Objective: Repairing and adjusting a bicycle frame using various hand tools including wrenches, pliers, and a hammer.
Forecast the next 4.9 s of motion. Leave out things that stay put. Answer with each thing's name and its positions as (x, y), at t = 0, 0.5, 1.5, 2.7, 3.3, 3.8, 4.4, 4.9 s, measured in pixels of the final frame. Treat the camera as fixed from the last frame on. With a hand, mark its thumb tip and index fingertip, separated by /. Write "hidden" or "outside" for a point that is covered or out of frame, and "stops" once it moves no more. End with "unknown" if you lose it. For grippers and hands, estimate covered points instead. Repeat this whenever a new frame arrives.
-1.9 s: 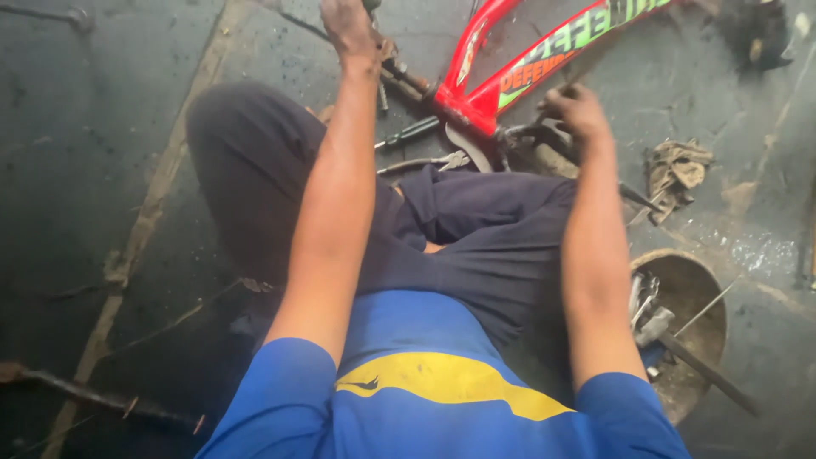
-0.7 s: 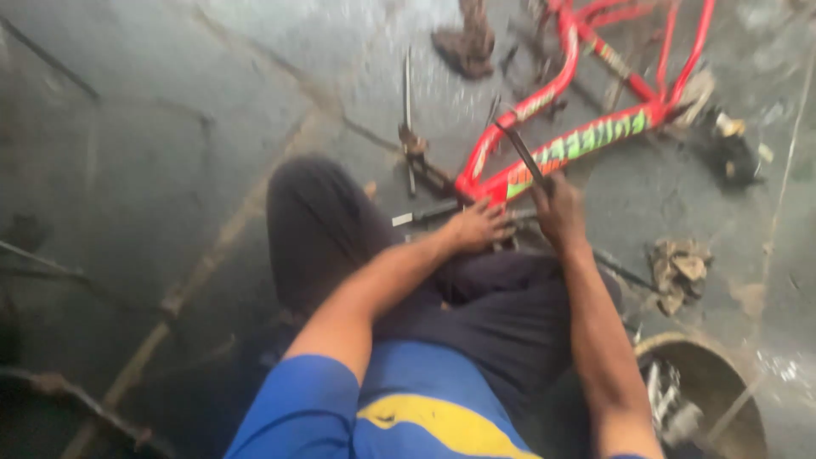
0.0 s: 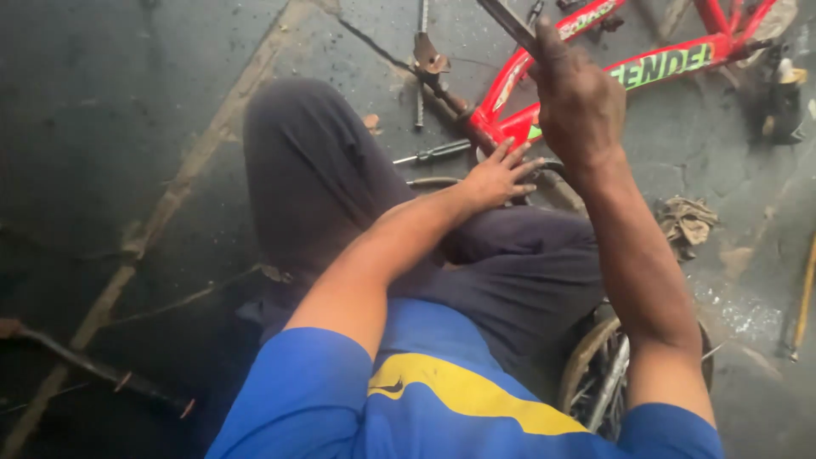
red bicycle frame with black fork: (631, 57) (631, 57) (631, 57) (631, 57) (631, 57) (631, 57) (630, 111) (641, 78)
long double-ended ring spanner: (513, 26) (471, 27) (377, 31) (627, 36) (673, 224) (667, 262) stops
left hand: (512, 202)/(538, 192) (516, 192)/(538, 179) (538, 196)/(537, 192) (540, 200)/(535, 197) (529, 197)/(528, 193) (525, 195)/(522, 191) (530, 216)/(536, 200) (547, 143)/(547, 144)
right hand: (544, 70)/(548, 28) (488, 45)/(488, 14) (472, 24)/outside (636, 82)/(656, 51) (640, 247)/(662, 250) (595, 278)/(605, 271) (600, 294)/(615, 287) (603, 288)/(631, 276)

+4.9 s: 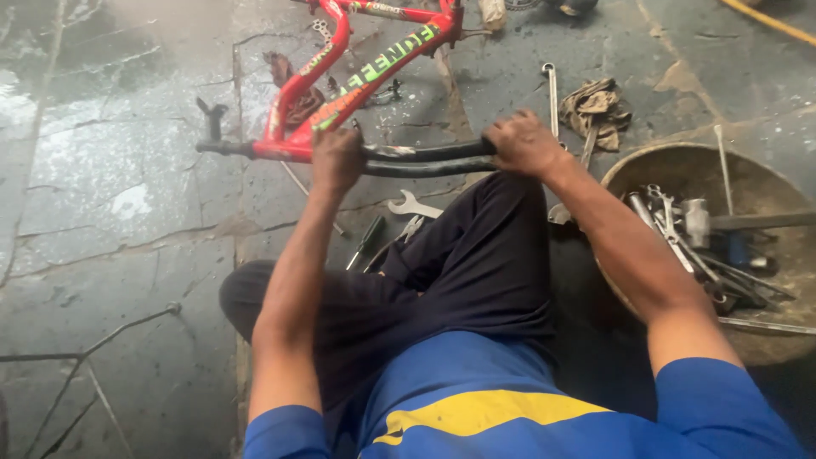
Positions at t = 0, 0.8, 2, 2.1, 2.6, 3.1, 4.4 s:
red bicycle frame with black fork: (370, 66) (334, 91) (300, 89) (300, 88) (288, 90) (292, 89) (313, 96)
left hand: (357, 146)/(356, 146) (272, 204)/(271, 197) (264, 176)/(276, 189) (259, 175)/(271, 186) (243, 175)/(223, 184) (342, 202)/(349, 204) (212, 242)/(182, 250)
right hand: (489, 163)/(492, 138) (381, 234)/(376, 211) (364, 221)/(359, 205) (364, 223)/(358, 206) (370, 219)/(361, 198) (364, 215)/(356, 196) (338, 103)/(341, 98)

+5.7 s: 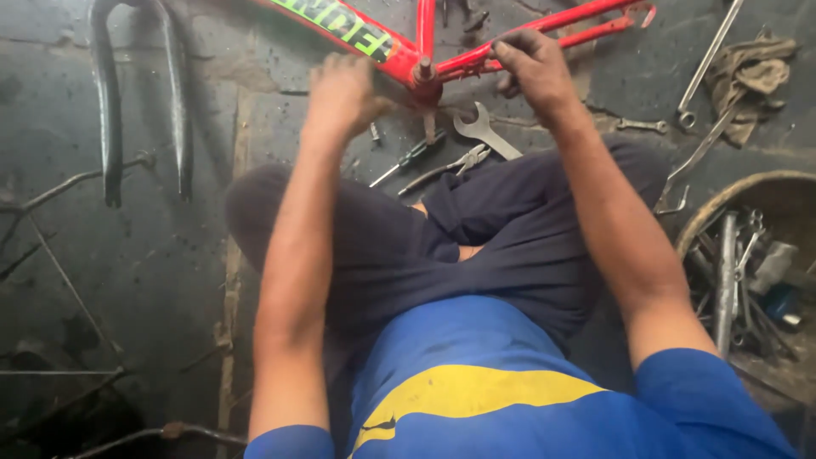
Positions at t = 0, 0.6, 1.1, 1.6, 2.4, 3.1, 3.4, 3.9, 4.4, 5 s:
red bicycle frame with black fork: (395, 45) (408, 41) outside stops
long ribbed steel rod: (374, 128) (364, 94) (355, 63) (364, 74) (361, 34) (355, 56) (345, 61) (352, 89) (359, 89) (365, 99)
metal pliers: (449, 168) (449, 168) (439, 169) (430, 182) (417, 196) (412, 198) (415, 195) (420, 188) (427, 184) (423, 180)
left hand: (385, 98)/(363, 57) (418, 92)/(423, 56) (387, 108)/(374, 98) (381, 124)/(368, 110) (381, 138)/(372, 129) (372, 148)/(368, 135) (364, 154)/(360, 147) (371, 171)/(357, 167) (373, 185)/(369, 186) (379, 172)/(384, 163)
right hand: (501, 45)/(495, 45) (459, 118)/(479, 111) (467, 153)/(475, 140) (454, 172)/(462, 161) (446, 184)/(443, 177) (433, 188)/(436, 177) (433, 186)/(437, 177) (437, 178)/(442, 167) (438, 175)/(442, 166) (438, 171)/(443, 164)

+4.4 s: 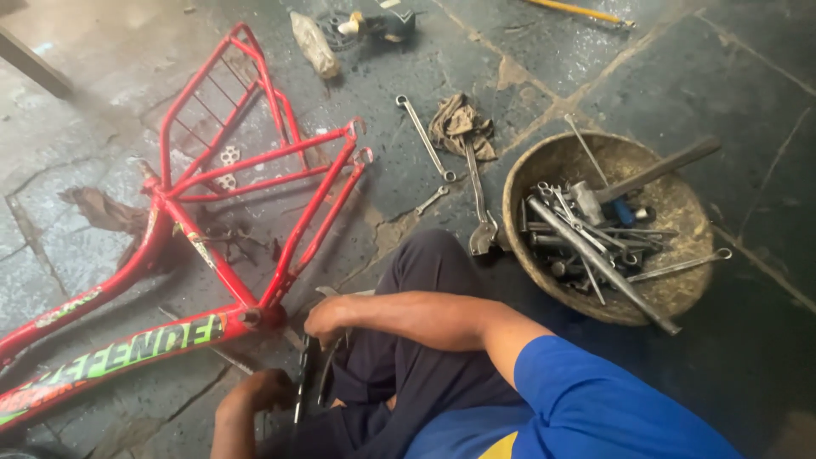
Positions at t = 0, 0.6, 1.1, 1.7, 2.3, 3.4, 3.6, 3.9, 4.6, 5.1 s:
long ribbed steel rod: (219, 349) (227, 355) (244, 352) (228, 452) (200, 452) (203, 434) (191, 449) (179, 427) (159, 420) (183, 396)
metal pliers: (329, 360) (327, 358) (323, 342) (323, 361) (321, 367) (323, 335) (331, 317) (321, 323) stops
left hand: (293, 400)/(292, 402) (287, 388)/(287, 376) (295, 409)/(288, 410) (306, 364)/(306, 360) (293, 356)/(284, 353) (264, 351)/(255, 339) (236, 353)/(224, 351) (216, 354)/(209, 348) (181, 368)/(174, 368) (201, 354)/(188, 359)
right hand: (326, 349)/(326, 338) (328, 343)/(329, 332) (328, 343)/(327, 331) (330, 345)/(328, 332) (329, 344)/(328, 333) (338, 321)/(322, 303) (332, 298)/(321, 287) (314, 300)/(304, 286) (331, 277)/(340, 257) (324, 284)/(334, 265)

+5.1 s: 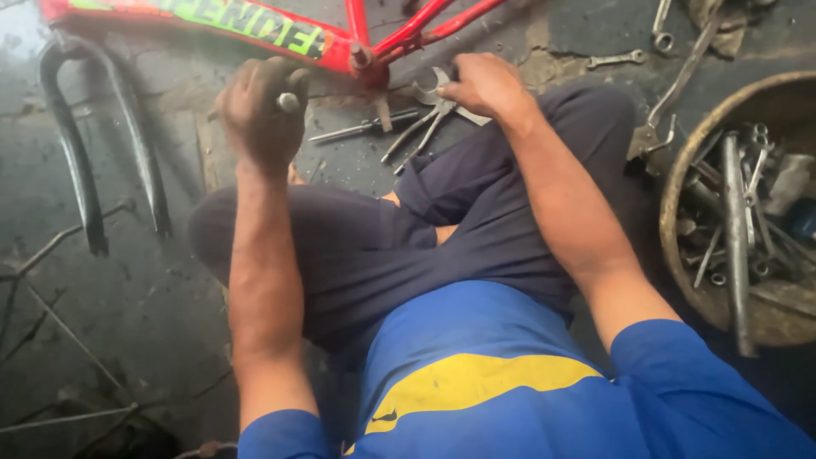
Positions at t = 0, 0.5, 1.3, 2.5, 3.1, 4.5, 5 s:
long ribbed steel rod: (270, 102) (315, 104) (302, 139) (323, 165) stops
hammer with wooden handle: (791, 185) (791, 185) (791, 185) (791, 185) (791, 185) hidden (689, 178)
short dark metal punch: hidden hidden hidden (418, 18) (398, 92) (228, 36) (364, 94)
left hand: (304, 71)/(289, 67) (350, 92)/(336, 89) (380, 150)/(377, 142) (400, 121)/(396, 124) (390, 97)/(404, 90) (273, 28)/(277, 28) (386, 103)/(375, 107)
right hand: (441, 92)/(461, 79) (436, 96)/(453, 83) (431, 102)/(446, 83) (399, 32)/(417, 27) (412, 122)/(404, 115) unknown

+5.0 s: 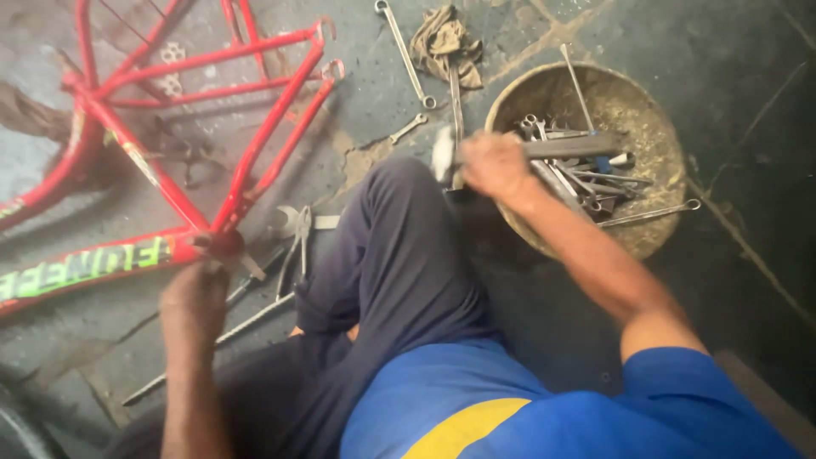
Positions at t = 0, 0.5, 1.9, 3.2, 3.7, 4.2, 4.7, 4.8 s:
metal pliers: (296, 245) (296, 245) (300, 252) (402, 191) (362, 275) (237, 272) (241, 302) (239, 292)
hammer with wooden handle: (516, 150) (481, 157) (383, 112) stops
short dark metal punch: (208, 268) (220, 256) (162, 284) (160, 287) (183, 282) (166, 279) (170, 276) (180, 271)
left hand: (222, 270)/(218, 276) (238, 264)/(228, 246) (172, 281)/(172, 272) (128, 295)/(139, 285) (133, 314)/(164, 281) (134, 308)/(143, 279) (134, 313)/(143, 275) (150, 301)/(154, 268)
right hand: (468, 167)/(472, 155) (435, 201)/(436, 196) (315, 238)/(305, 229) (444, 134)/(431, 141) (353, 199)/(348, 231) (273, 310)/(240, 273) (282, 334)/(260, 328) (280, 328)/(258, 319)

